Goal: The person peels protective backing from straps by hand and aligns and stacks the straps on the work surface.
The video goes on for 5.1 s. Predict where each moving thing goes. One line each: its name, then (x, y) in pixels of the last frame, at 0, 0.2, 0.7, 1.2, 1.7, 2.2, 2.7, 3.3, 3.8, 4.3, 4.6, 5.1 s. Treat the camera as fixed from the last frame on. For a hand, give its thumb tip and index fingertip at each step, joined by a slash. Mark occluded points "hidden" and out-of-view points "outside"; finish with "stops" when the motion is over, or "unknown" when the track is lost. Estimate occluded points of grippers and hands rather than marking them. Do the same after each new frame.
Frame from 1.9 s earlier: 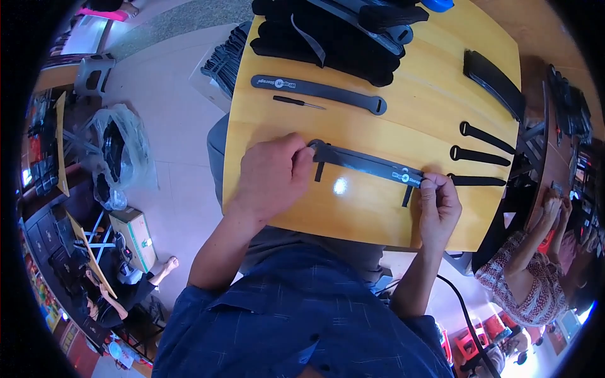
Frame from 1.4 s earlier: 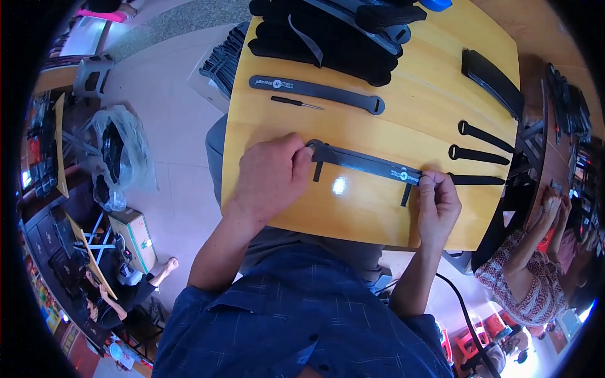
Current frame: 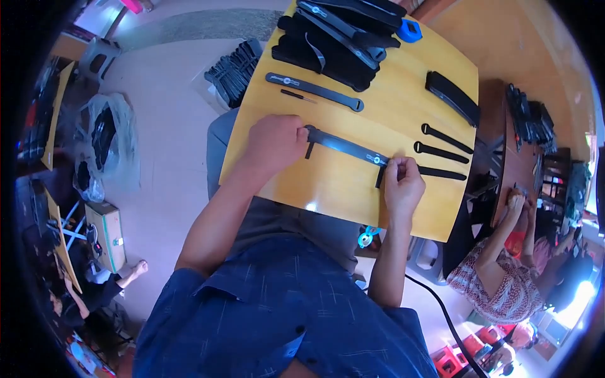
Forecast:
gray and black buckle strap: (441, 173) (441, 173) (441, 173) (441, 173) (441, 173) (441, 173) (441, 173) (441, 173) (441, 173) (435, 198) (410, 235) (337, 244)
left hand: (302, 130)/(294, 134) (290, 127)/(285, 130) (332, 185)/(337, 145) (319, 179)/(314, 132) (320, 176)/(313, 133) (259, 164)/(242, 133) (233, 136)/(241, 137) (252, 130)/(260, 133) (242, 143)/(251, 145) (228, 193)/(235, 190) (226, 204)/(232, 200) (302, 261)/(304, 249)
right hand: (393, 161)/(394, 164) (394, 164)/(400, 160) (333, 178)/(343, 146) (336, 185)/(361, 151) (357, 186)/(394, 164) (357, 182)/(395, 161) (358, 183)/(394, 163) (357, 186)/(394, 165) (379, 189)/(406, 169) (399, 207)/(415, 194) (378, 237)/(394, 228) (336, 256)/(337, 250)

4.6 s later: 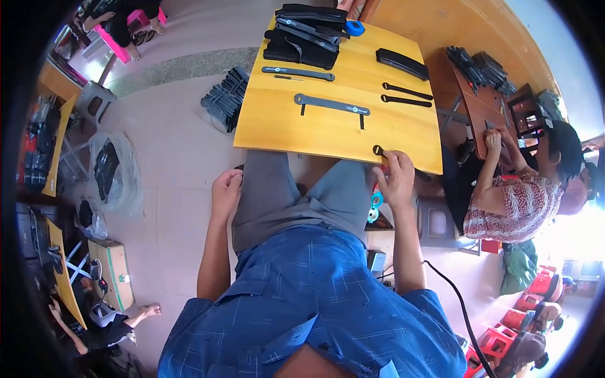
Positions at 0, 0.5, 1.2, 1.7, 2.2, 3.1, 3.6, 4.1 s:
gray and black buckle strap: (405, 164) (343, 170) (329, 138) (332, 119) (332, 110) stops
left hand: (239, 175)/(243, 173) (316, 171)/(315, 156) (294, 123)/(291, 123) (295, 106)/(295, 110) (294, 101)/(291, 105) stops
right hand: (377, 167)/(387, 153) (344, 171)/(344, 165) (363, 145)/(361, 146) (369, 122)/(368, 117) (371, 110)/(370, 110) stops

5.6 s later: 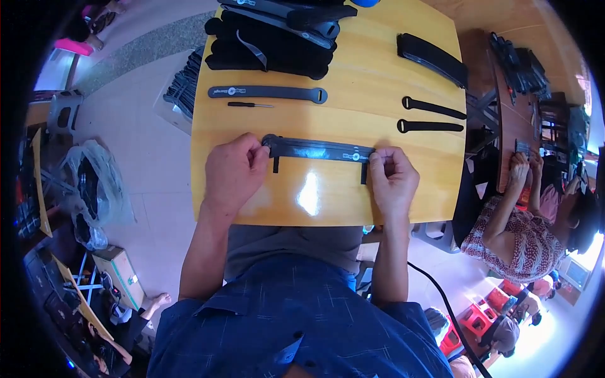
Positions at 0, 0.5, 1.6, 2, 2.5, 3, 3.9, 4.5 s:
gray and black buckle strap: (432, 126) (432, 126) (432, 126) (432, 126) (432, 126) (434, 126) (377, 221) (322, 208)
right hand: (373, 155)/(375, 157) (377, 160)/(385, 148) (326, 192)/(346, 151) (324, 193)/(353, 151) (337, 196)/(364, 152) (403, 147)/(419, 126) (371, 231)/(373, 230) (350, 225)/(352, 219)

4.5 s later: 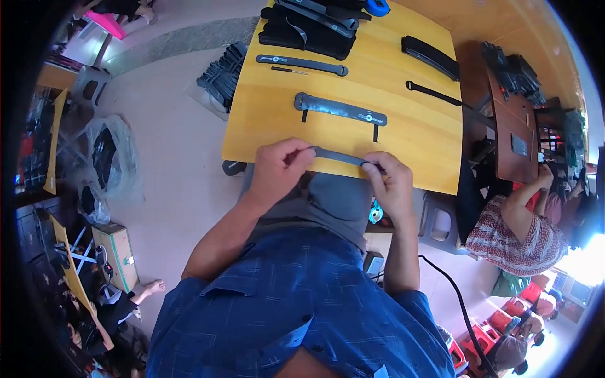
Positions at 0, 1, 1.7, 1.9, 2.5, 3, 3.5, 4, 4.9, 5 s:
gray and black buckle strap: (340, 157) (339, 118) (339, 117) (338, 116) (338, 116) stops
left hand: (310, 157)/(310, 152) (294, 108)/(289, 111) (296, 105)/(290, 111) (296, 105)/(290, 111) (297, 104)/(290, 109) (297, 105)/(289, 109) (297, 104)/(289, 109) (311, 139)/(315, 104) (310, 147)/(304, 104) (311, 148)/(305, 104)
right hand: (365, 167)/(367, 162) (385, 123)/(386, 123) (385, 121)/(385, 122) (384, 121)/(384, 121) (384, 119)/(384, 121) (383, 119)/(383, 123) (383, 119)/(387, 120) (340, 134)/(350, 104) (352, 148)/(375, 117) (354, 147)/(381, 119)

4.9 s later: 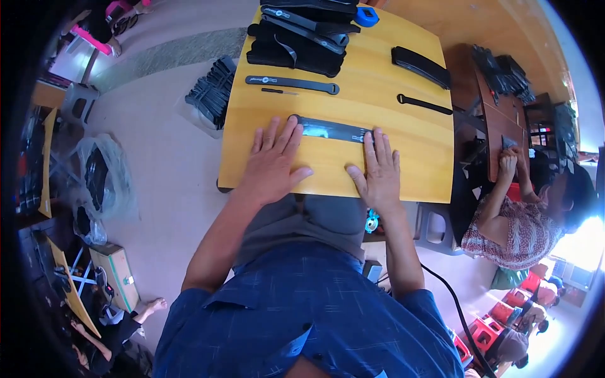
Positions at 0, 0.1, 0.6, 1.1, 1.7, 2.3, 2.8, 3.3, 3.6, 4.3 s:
gray and black buckle strap: (425, 105) (425, 105) (426, 105) (420, 170) (388, 201) (332, 185) (331, 148) (333, 142) stops
left hand: (305, 170)/(297, 127) (306, 170)/(298, 127) (329, 207)/(335, 165) (334, 217)/(341, 188) (337, 218)/(348, 192) (309, 181)/(306, 179) (284, 138)/(281, 138) (288, 132)/(285, 122) stops
right hand: (347, 168)/(368, 135) (348, 167)/(374, 137) (410, 115)/(420, 99) (395, 175)/(410, 159) (392, 205)/(392, 200) (351, 195)/(351, 188) (375, 158)/(375, 152) (381, 145)/(380, 142) stops

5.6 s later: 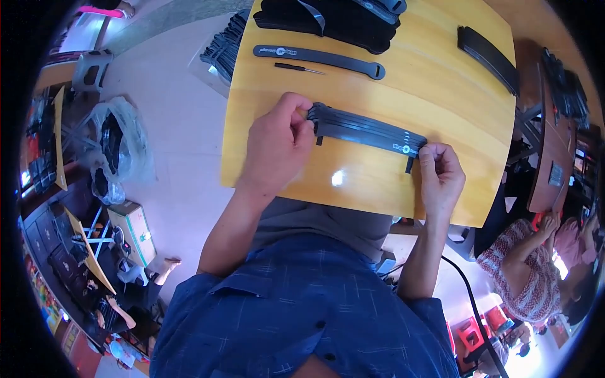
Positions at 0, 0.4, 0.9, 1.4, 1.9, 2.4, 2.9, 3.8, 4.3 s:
gray and black buckle strap: (366, 139) (366, 139) (366, 139) (366, 137) (367, 135) (375, 129) stops
left hand: (307, 124)/(306, 108) (306, 122)/(305, 105) (307, 122)/(306, 105) (306, 124)/(307, 107) (305, 123)/(306, 109) (341, 173)/(338, 134) (362, 200)/(354, 138) unknown

